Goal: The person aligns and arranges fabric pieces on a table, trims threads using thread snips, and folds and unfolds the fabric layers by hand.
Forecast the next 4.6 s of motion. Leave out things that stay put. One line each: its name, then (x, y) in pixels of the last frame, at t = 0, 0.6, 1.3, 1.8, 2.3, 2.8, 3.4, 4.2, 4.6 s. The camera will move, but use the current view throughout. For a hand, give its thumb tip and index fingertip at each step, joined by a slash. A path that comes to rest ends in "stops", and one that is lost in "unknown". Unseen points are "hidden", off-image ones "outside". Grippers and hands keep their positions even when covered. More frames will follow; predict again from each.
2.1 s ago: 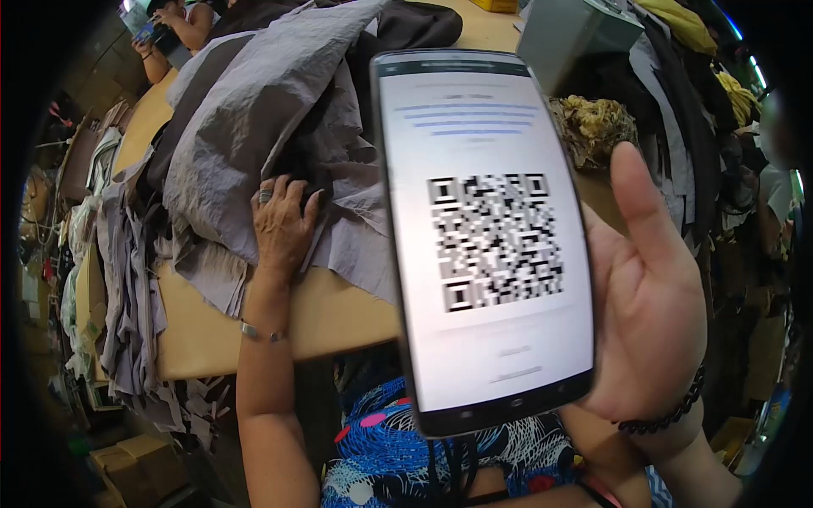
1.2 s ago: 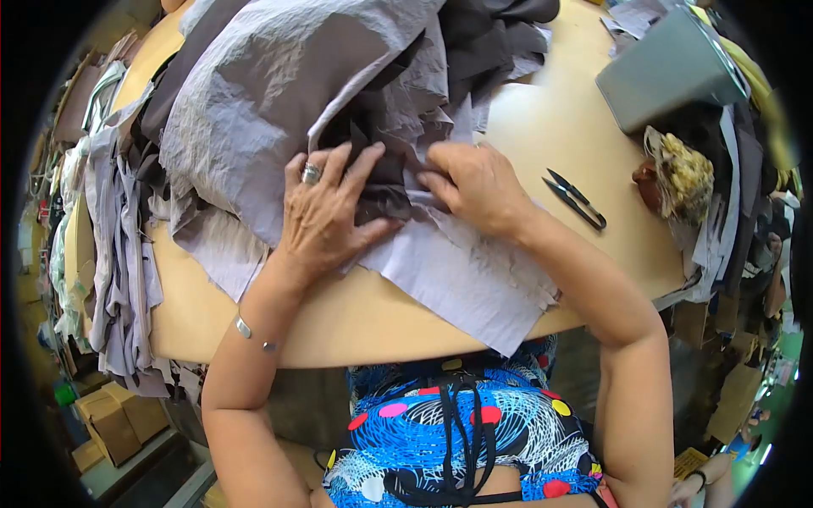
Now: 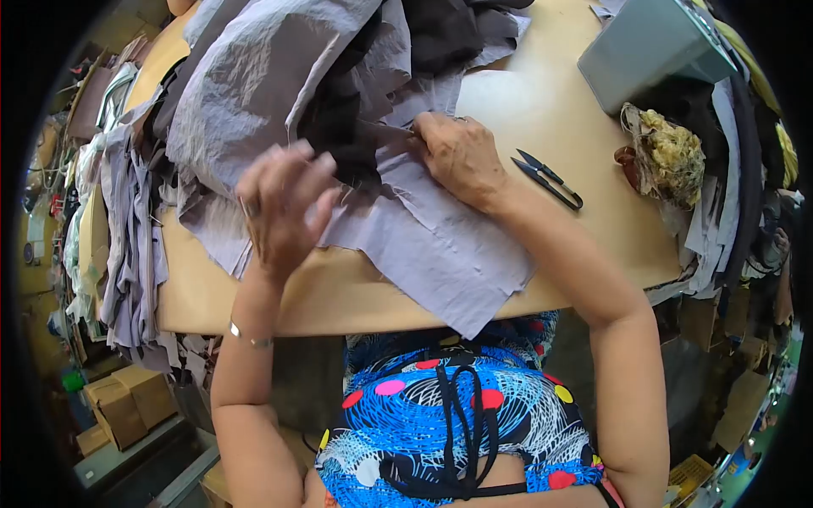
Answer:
lilac fabric piece with dark lining: (343, 152) (347, 174) (353, 175) (350, 178) (362, 178) (360, 179) (344, 184) stops
left hand: (325, 192)/(327, 158) (397, 249)/(414, 232) (398, 252)/(421, 241) (394, 245)/(409, 234) (405, 245)/(415, 233) (399, 235)/(408, 223) (375, 223)/(389, 205) (348, 182)/(350, 174) (353, 184)/(353, 175)
right hand: (411, 144)/(423, 136) (435, 157)/(454, 151) (438, 163)/(447, 151) (437, 162)/(446, 150) (476, 228)/(436, 174) (432, 160)/(414, 115) (429, 207)/(414, 192) (418, 211)/(394, 189) (498, 190)/(475, 162)

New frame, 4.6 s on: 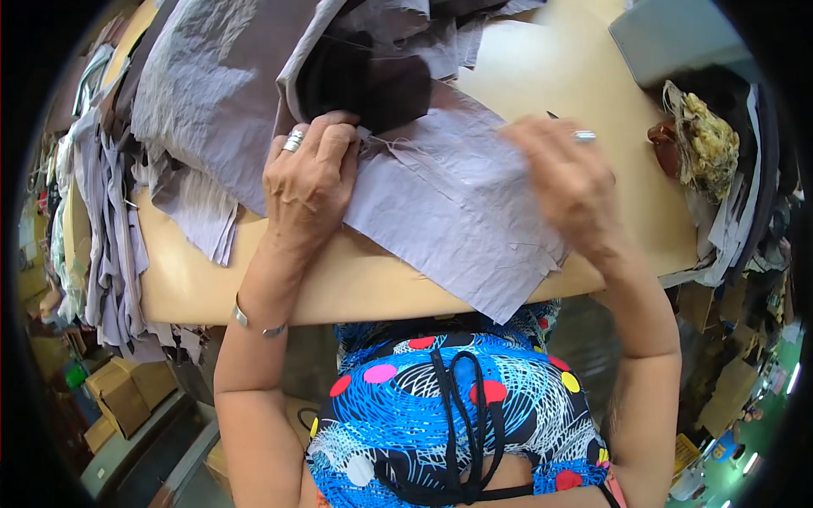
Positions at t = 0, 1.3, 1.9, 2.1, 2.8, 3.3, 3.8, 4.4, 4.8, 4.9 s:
lilac fabric piece with dark lining: (343, 140) (332, 152) (332, 156) (331, 155) (339, 147) stops
black thread snips: hidden (404, 142) (410, 143) (496, 118) (571, 111) stops
left hand: (352, 145)/(352, 134) (391, 175)/(360, 114) (392, 179)/(361, 115) (391, 178)/(362, 115) (386, 172)/(375, 164) (381, 163)/(375, 160) stops
right hand: (533, 160)/(510, 124) (409, 155)/(405, 138) (410, 163)/(412, 138) (487, 133)/(491, 108) (406, 155)/(405, 145) (396, 152)/(404, 146) (397, 146)/(397, 139) (394, 148)/(393, 137) (389, 144)/(392, 139) (389, 143)/(393, 137)

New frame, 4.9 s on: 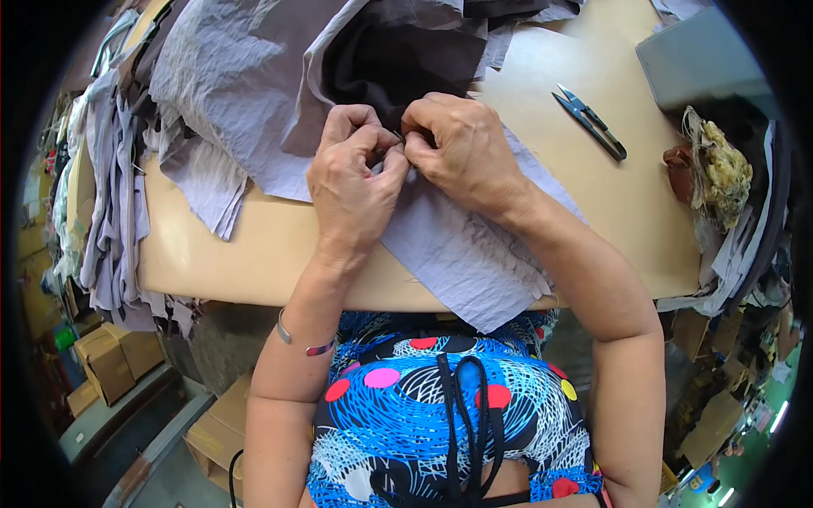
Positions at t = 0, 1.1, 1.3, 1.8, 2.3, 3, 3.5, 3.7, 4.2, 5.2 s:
left hand: (396, 151)/(392, 144) (397, 170)/(394, 158) (397, 170)/(392, 160) (395, 170)/(390, 163) (398, 165)/(396, 155) (403, 162)/(397, 158) (409, 161)/(401, 161) (407, 162)/(399, 158) (393, 164)/(386, 160) (397, 161)/(393, 154)
right hand: (410, 133)/(414, 128) (413, 152)/(413, 143) (413, 155)/(414, 149) (410, 159)/(413, 149) (424, 141)/(420, 136) (411, 147)/(417, 142) (424, 145)/(423, 143) (420, 149)/(421, 147) (405, 152)/(412, 144) (416, 140)/(417, 135)

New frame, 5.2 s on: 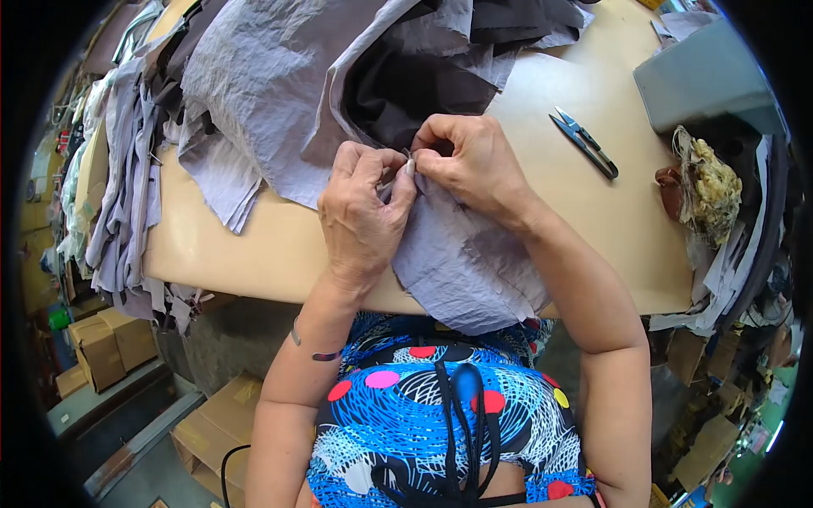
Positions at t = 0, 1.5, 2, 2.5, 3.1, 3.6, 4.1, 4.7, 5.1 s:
lilac fabric piece with dark lining: (362, 137) (360, 136) (362, 139) (365, 139) (363, 138) (364, 138) (382, 148) (388, 148) (396, 145)
left hand: (403, 170)/(400, 164) (404, 162)/(401, 159) (400, 166)/(397, 164) (400, 162)/(397, 160) (401, 159)/(398, 157) (402, 162)/(395, 162) (430, 234)/(452, 217) (439, 224)/(459, 193) (433, 211)/(456, 190)
right hand: (421, 152)/(423, 148) (417, 148)/(418, 142) (413, 152)/(414, 144) (418, 144)/(421, 145) (418, 140)/(418, 131) (466, 139)/(472, 113) (516, 138)/(508, 99) (503, 216)/(490, 197) (487, 208)/(470, 177)

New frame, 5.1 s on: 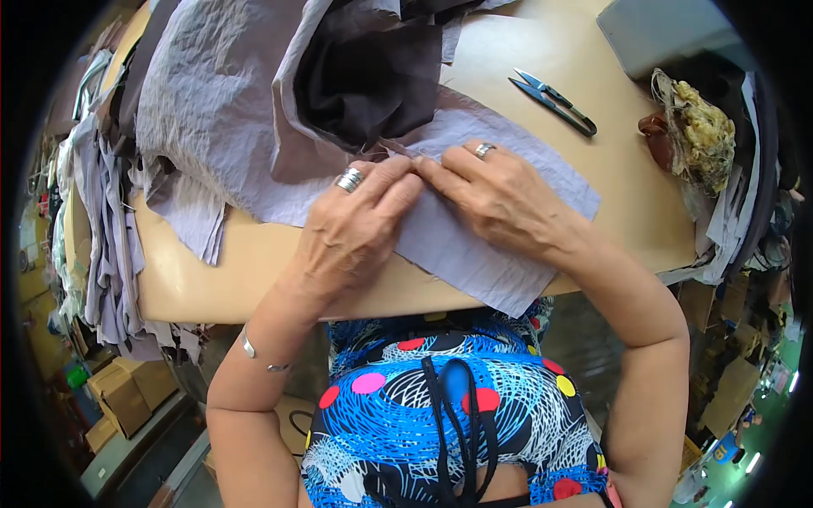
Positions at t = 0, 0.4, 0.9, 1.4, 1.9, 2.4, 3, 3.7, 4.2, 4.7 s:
lilac fabric piece with dark lining: (343, 146) (338, 141) (337, 140) (335, 139) (339, 145) (332, 156) (333, 160) (336, 157) stops
left hand: (397, 206)/(414, 180) (371, 109)/(360, 100) (358, 106)/(342, 113) (368, 100)/(366, 91) (347, 228)/(360, 169) (337, 209)/(362, 181) (344, 201)/(373, 171) (340, 198)/(363, 168) (338, 200)/(356, 175) (359, 123)/(361, 111)
right hand: (454, 192)/(430, 163) (438, 186)/(420, 158) (433, 179)/(413, 153) (430, 180)/(410, 155) (429, 179)/(416, 163) (441, 201)/(428, 185) (439, 203)/(413, 174) (435, 201)/(409, 172) (430, 201)/(404, 172) (428, 198)/(398, 167)

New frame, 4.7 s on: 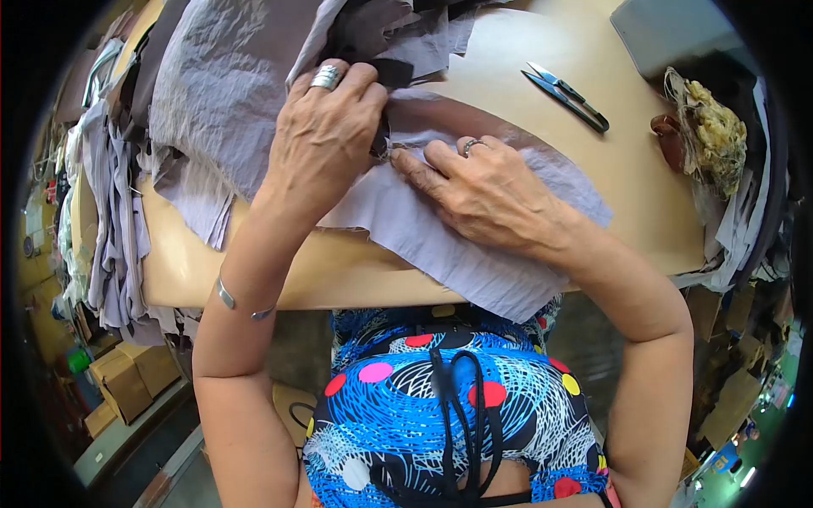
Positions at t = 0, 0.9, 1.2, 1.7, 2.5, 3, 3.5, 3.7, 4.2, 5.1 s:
lilac fabric piece with dark lining: (349, 140) (351, 142) (346, 142) (349, 144) (341, 140) (341, 128) (353, 136) (357, 136) (322, 126) (293, 74)
left hand: (370, 110)/(373, 98) (367, 98)/(385, 77) (378, 100)/(390, 83) (375, 96)/(385, 81) (384, 99)/(387, 88) (386, 93)/(394, 79) (397, 144)/(396, 80) (394, 138)/(397, 81) (434, 194)/(443, 166) (298, 202)/(294, 151)
right hand: (437, 187)/(408, 154) (437, 189)/(411, 158) (438, 189)/(415, 159) (436, 187)/(417, 153) (437, 189)/(423, 164) (427, 178)/(415, 160) (504, 240)/(494, 209) (551, 287)/(545, 256) (456, 83)/outside (547, 82)/(527, 53)

